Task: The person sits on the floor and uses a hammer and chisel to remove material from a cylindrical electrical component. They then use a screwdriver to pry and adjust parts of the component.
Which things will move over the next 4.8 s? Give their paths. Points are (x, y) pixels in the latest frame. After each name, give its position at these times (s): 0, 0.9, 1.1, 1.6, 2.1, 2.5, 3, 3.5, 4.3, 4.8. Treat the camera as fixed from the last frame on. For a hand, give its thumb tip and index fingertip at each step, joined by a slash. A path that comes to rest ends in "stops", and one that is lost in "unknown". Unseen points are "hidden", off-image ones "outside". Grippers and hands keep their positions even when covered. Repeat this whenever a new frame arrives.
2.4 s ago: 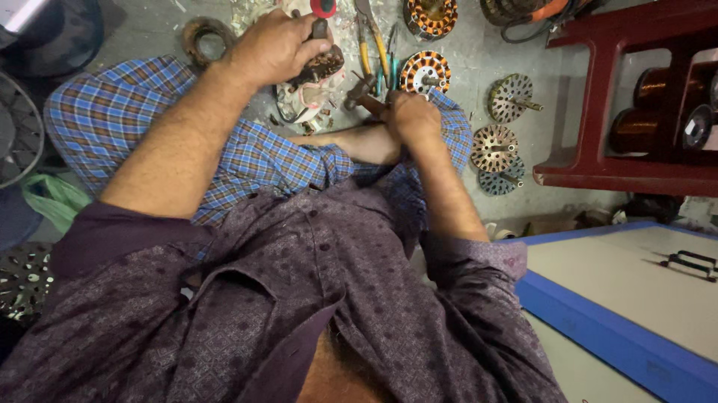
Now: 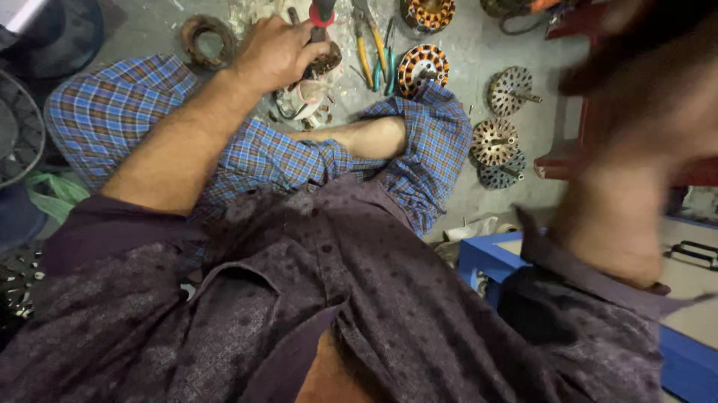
wooden-handled hammer: hidden (554, 42) (384, 85) (375, 89) stops
left hand: (326, 51)/(309, 34) (323, 49)/(311, 28) (324, 55)/(310, 29) (315, 56)/(308, 38) (312, 58)/(304, 41) (313, 56)/(308, 40) (304, 54)/(316, 22) (301, 58)/(311, 30) (307, 61)/(324, 38) (304, 60)/(306, 33)
right hand: (440, 18)/(440, 4) (522, 38)/(529, 9) (394, 95)/(379, 71) (314, 154)/(300, 143) (331, 112)/(324, 89) (320, 144)/(309, 133) (332, 101)/(332, 100) (311, 156)/(314, 147) (334, 198)/(324, 196) (356, 83)/(355, 58)

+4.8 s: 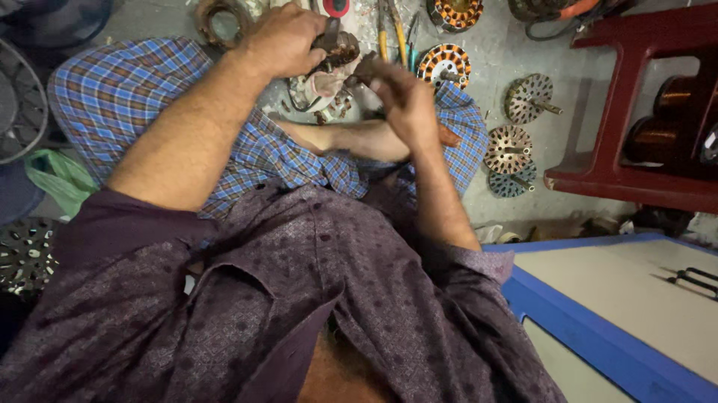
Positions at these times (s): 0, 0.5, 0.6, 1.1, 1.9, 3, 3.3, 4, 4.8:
wooden-handled hammer: (399, 107) (399, 107) (399, 107) (399, 107) (399, 107) (399, 107) (399, 107) (510, 39) (701, 91)
chisel with red and teal handle: (335, 8) (359, 7) (390, 0) (435, 4) outside outside outside outside outside
left hand: (319, 56)/(322, 28) (319, 66)/(335, 37) (317, 59)/(336, 31) (324, 45)/(330, 17) (322, 50)/(341, 23) (344, 36)/(344, 2) (348, 25)/outside (346, 26)/(327, 11) (346, 26)/(329, 14)
right hand: (371, 84)/(372, 59) (345, 26)/(369, 2) (382, 13)/outside (421, 14)/outside (375, 6)/outside (346, 8)/outside (373, 74)/(396, 44) (483, 51)/(491, 33) (594, 62)/(597, 47)

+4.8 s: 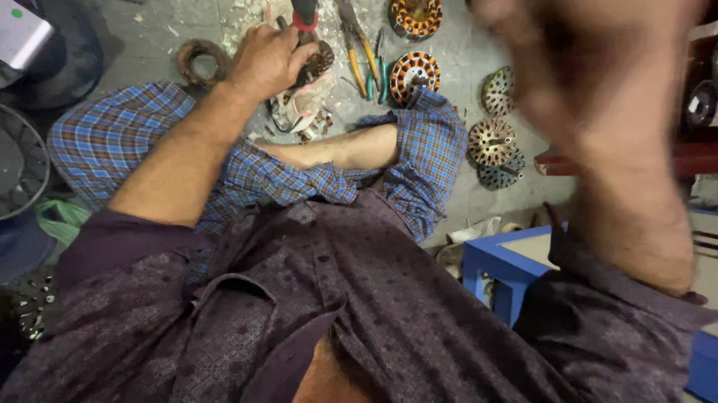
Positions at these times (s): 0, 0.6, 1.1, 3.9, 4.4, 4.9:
wooden-handled hammer: (567, 39) (517, 48) (479, 55) (363, 106) stops
right hand: (517, 38)/(518, 25) (411, 21)/outside (481, 35)/outside (330, 148)/(319, 132) (328, 216)/(302, 206) (331, 200)/(336, 200)

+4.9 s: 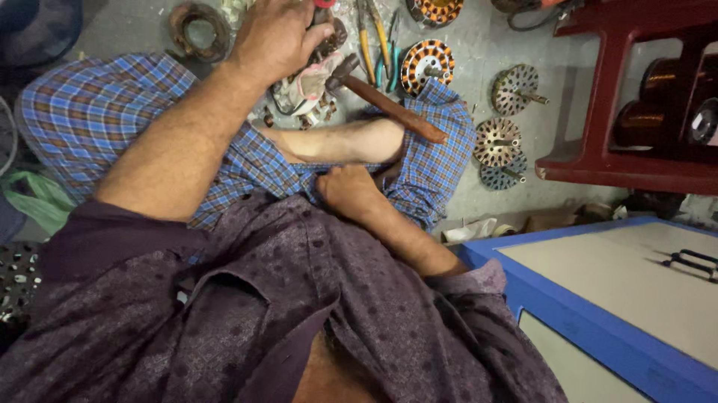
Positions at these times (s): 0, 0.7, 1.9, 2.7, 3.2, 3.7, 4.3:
wooden-handled hammer: (386, 105) (386, 105) (386, 105) (386, 105) (386, 105) (383, 101) (499, 74)
right hand: (330, 190)/(335, 191) (358, 12)/outside outside outside (333, 2)/outside (385, 103)/(387, 92) (499, 26)/outside

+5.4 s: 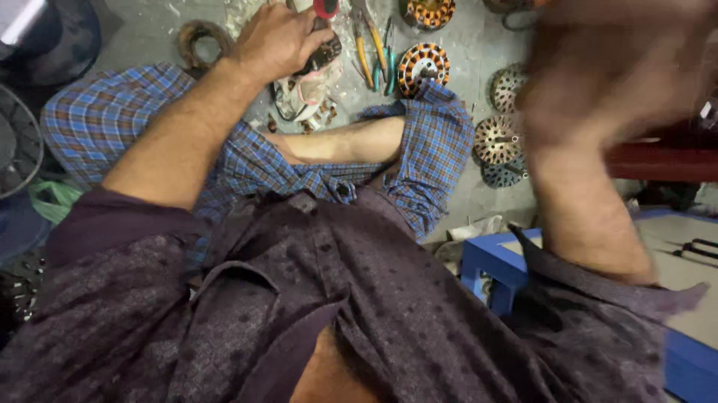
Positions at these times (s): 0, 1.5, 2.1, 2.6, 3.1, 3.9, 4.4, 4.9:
wooden-handled hammer: hidden (421, 102) (383, 79) (383, 79) (383, 79) (395, 75) stops
dark worn stator with shaft: (319, 52) hidden hidden (283, 24) stops
right hand: (599, 17)/(580, 11) (383, 110)/(384, 94) (338, 201)/(330, 189) (379, 107)/(384, 102) (362, 95)/(348, 75) (361, 64)/(357, 58) (391, 138)/(398, 116) (371, 157)/(380, 161)

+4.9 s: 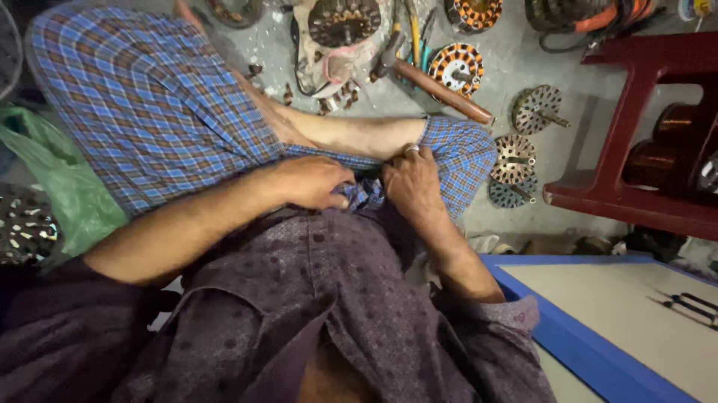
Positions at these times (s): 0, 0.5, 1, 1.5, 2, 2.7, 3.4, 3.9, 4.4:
dark worn stator with shaft: (343, 20) (343, 20) (343, 20) (343, 20) (343, 20) (343, 20) (343, 20) outside (331, 6)
left hand: (346, 205)/(350, 184) (328, 70)/(323, 55) (274, 62)/(271, 52) (282, 101)/(272, 51) (280, 80)/(279, 64) (278, 61)/(284, 50) outside unknown
right hand: (389, 170)/(397, 175) (375, 172)/(380, 176) (396, 124)/(386, 112) (333, 90)/(338, 73) (321, 87)/(334, 73) (334, 94)/(333, 79) (370, 27)/outside (357, 26)/outside (372, 63)/(371, 46)

